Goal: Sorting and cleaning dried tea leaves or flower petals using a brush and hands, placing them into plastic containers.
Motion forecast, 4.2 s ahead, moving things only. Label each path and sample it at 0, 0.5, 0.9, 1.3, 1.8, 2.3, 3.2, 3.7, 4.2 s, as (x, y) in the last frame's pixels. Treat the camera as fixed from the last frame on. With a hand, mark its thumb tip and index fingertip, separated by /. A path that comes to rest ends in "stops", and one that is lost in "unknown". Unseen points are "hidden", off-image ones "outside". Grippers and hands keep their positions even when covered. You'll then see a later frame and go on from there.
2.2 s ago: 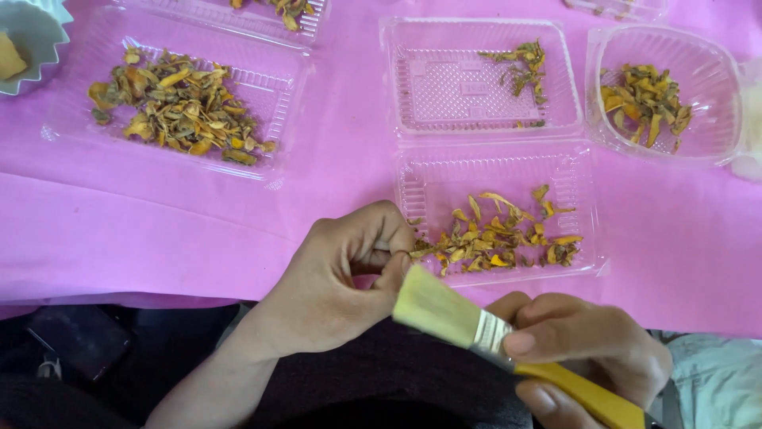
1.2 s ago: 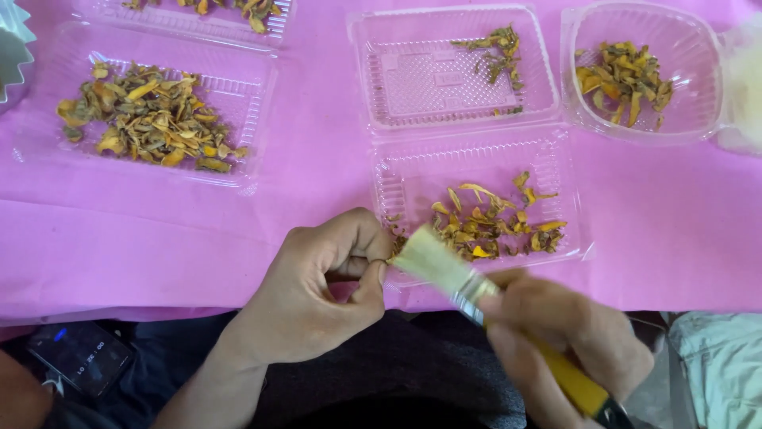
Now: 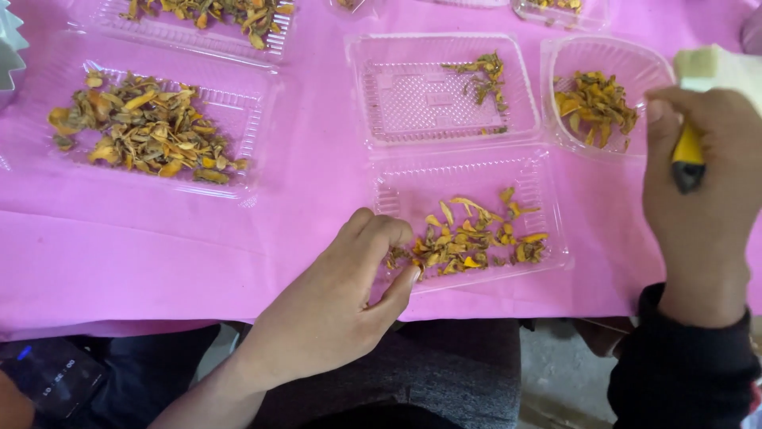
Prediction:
yellow-handled paintbrush: (693, 119) (565, 214) (562, 205) (533, 248) (481, 262) (472, 280) (476, 337) (455, 327) (474, 276)
small orange dried petal: hidden hidden hidden (420, 259) (414, 268) (400, 252) (393, 252) (390, 247) (416, 274)
left hand: (411, 274)/(414, 248) (409, 266)/(408, 237) (410, 267)/(411, 238) (418, 275)/(419, 268) (414, 275)/(421, 279) (395, 258)/(394, 272) (385, 255)/(400, 255) (385, 253)/(403, 257) (405, 279)/(417, 278)
right hand: (664, 105)/(651, 103) (506, 254)/(505, 217) (511, 237)/(508, 205) (474, 269)/(478, 243) (422, 266)/(429, 255) (434, 288)/(430, 244) (500, 375)/(480, 322) (498, 373)/(459, 321) (423, 267)/(427, 258)

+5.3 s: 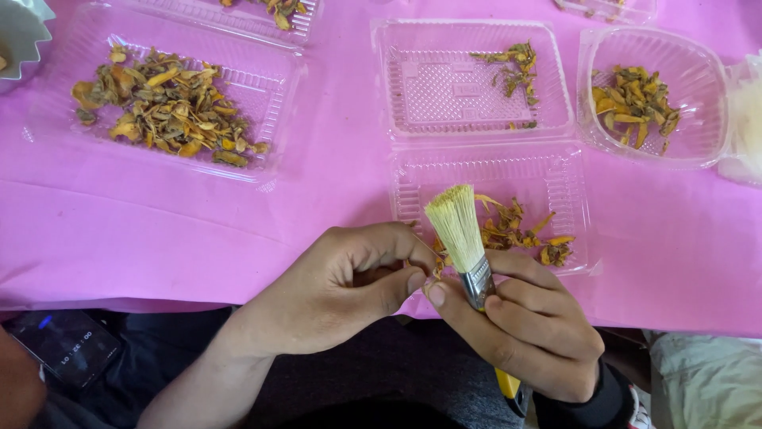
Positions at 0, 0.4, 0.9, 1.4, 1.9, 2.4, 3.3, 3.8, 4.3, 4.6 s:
yellow-handled paintbrush: (485, 300) (476, 292) (499, 349) (497, 337) (484, 272) outside (534, 193) (513, 201) (554, 167) (530, 180)
small orange dried petal: (431, 278) (421, 274) (412, 261) (418, 262) (415, 267) outside hidden hidden hidden hidden
left hand: (429, 278)/(435, 292) (423, 280)/(404, 295) (402, 271)/(382, 286) (406, 274)/(397, 289) (404, 266)/(399, 288) (418, 249)/(424, 219) (385, 218)/(393, 185) (383, 217)/(391, 183) (435, 248)/(432, 255) (443, 238)/(440, 237)
right hand: (439, 278)/(444, 285) (432, 292)/(429, 282) (506, 338)/(478, 327) (489, 351)/(475, 320) (427, 271)/(431, 254) outside (500, 211)/(499, 219) (482, 235)/(463, 223) (523, 203)/(518, 202) (531, 201)/(496, 204)

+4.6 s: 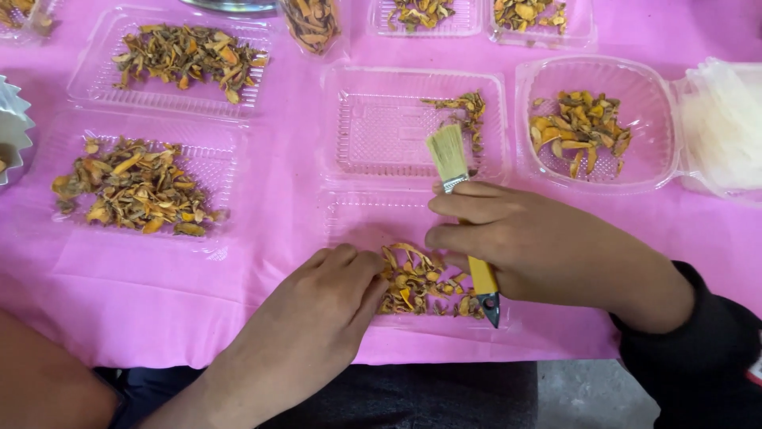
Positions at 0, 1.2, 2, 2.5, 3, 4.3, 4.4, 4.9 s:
yellow-handled paintbrush: (468, 224) (457, 253) (466, 372) (454, 378) (448, 327) (448, 366) (473, 381) (447, 388)
orange dried petal strip: hidden (406, 266) (394, 256) (387, 256) (388, 267) (373, 270) (383, 270) (382, 263)
left hand: (386, 289)/(388, 285) (397, 285)/(391, 298) (390, 283)/(384, 302) (384, 291)/(384, 302) (386, 298)/(380, 317) (381, 284)/(382, 307) (380, 281)/(378, 305) (378, 288)/(371, 306)
right hand: (472, 244)/(437, 251) (428, 284)/(420, 259) (471, 398)/(447, 335) (463, 411)/(443, 340) (405, 304)/(395, 298) (441, 351)/(440, 339) (459, 364)/(452, 349) (438, 365)/(427, 344)

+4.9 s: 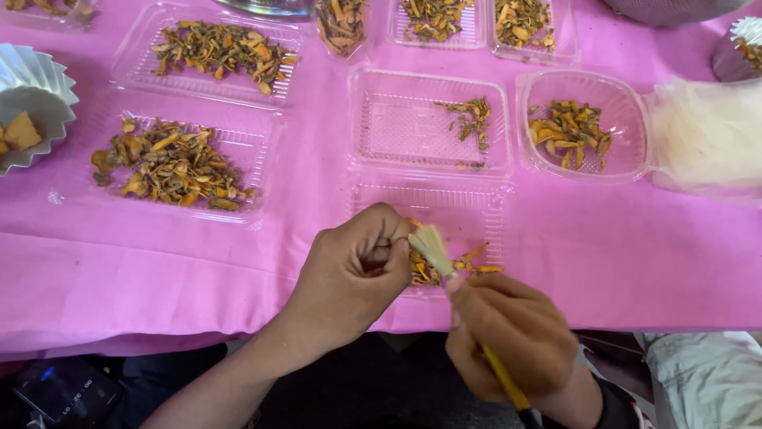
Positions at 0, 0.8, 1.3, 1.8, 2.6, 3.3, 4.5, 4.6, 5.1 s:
yellow-handled paintbrush: (476, 328) (526, 238) (624, 142) (474, 227) (448, 230) (446, 247) (505, 297) (524, 287) (503, 310)
orange dried petal strip: (414, 226) (458, 231) hidden hidden hidden hidden hidden hidden hidden
long yellow dried petal: hidden hidden hidden hidden (409, 236) (395, 248) stops
left hand: (409, 250)/(406, 263) (409, 246)/(410, 229) (359, 237)/(360, 225) (367, 246)/(370, 240) (368, 255)/(378, 253) (388, 262)/(390, 264) (373, 271)/(379, 269) (372, 270)/(379, 274) (376, 272)/(386, 281)
right hand: (467, 311)/(458, 291) (491, 226)/(485, 220) (587, 133)/(572, 128) (422, 231)/(431, 226) (415, 233)/(420, 242) (404, 254)/(406, 248) (462, 273)/(459, 276) (489, 280)/(485, 270) (478, 296)/(471, 276)

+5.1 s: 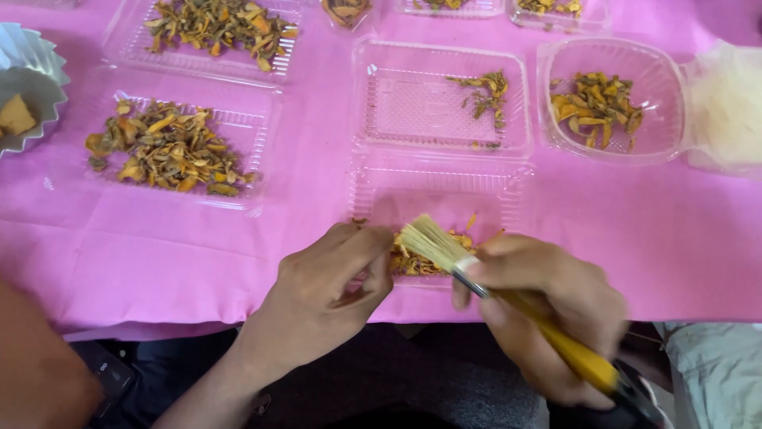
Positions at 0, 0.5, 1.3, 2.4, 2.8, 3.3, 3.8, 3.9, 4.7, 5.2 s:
yellow-handled paintbrush: (518, 307) (520, 255) (472, 252) (449, 236) (446, 234) (517, 321) (512, 283) (505, 252) (448, 231) (507, 291)
long yellow dried petal: (402, 240) (413, 235) (405, 253) (399, 245) (394, 245) (383, 244) (403, 229) (401, 230) (391, 235) (386, 233)
left hand: (380, 264)/(390, 275) (384, 266)/(400, 262) (386, 268)/(382, 266) (382, 266)/(379, 264) (384, 266)/(380, 264) (370, 259)/(357, 281) (369, 253)/(353, 271) (374, 244)/(357, 264) (382, 254)/(384, 252) (372, 244)/(373, 262)
right hand: (490, 291)/(483, 270) (483, 231)/(468, 237) (435, 257)/(446, 279) (404, 225)/(444, 249) (398, 219)/(440, 249) (473, 223)/(464, 239) (487, 254)/(478, 244) (468, 230)/(453, 229) (428, 240)/(411, 227) (465, 282)/(451, 252)

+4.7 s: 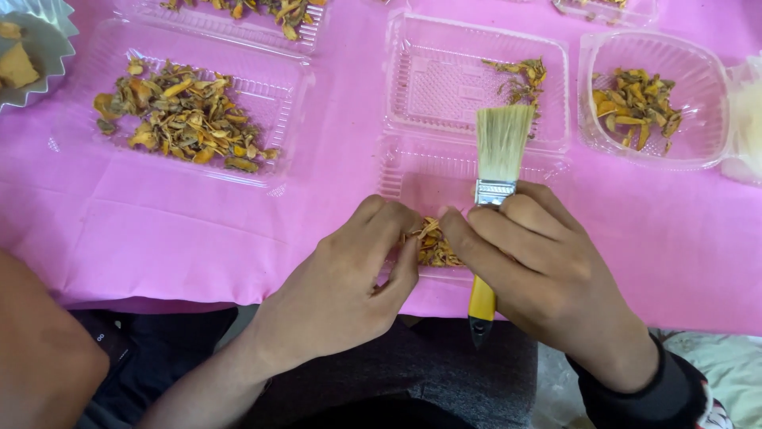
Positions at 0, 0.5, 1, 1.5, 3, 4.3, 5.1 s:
yellow-handled paintbrush: (491, 226) (558, 296) (531, 276) (571, 257) (583, 284) (605, 245) (493, 244)
long yellow dried petal: (426, 226) (422, 223) (420, 219) (431, 225) (430, 245) hidden hidden
left hand: (414, 245)/(415, 243) (407, 235)/(405, 253) (407, 243)/(408, 249) (407, 240)/(408, 251) (420, 259)/(428, 263) (389, 226)/(403, 209) (390, 228)/(401, 226)
right hand: (469, 235)/(449, 219) (511, 283)/(495, 250) (491, 256)/(472, 247) (523, 232)/(509, 220) (539, 242)/(511, 239) (558, 248)/(534, 224) (437, 251)/(434, 240)

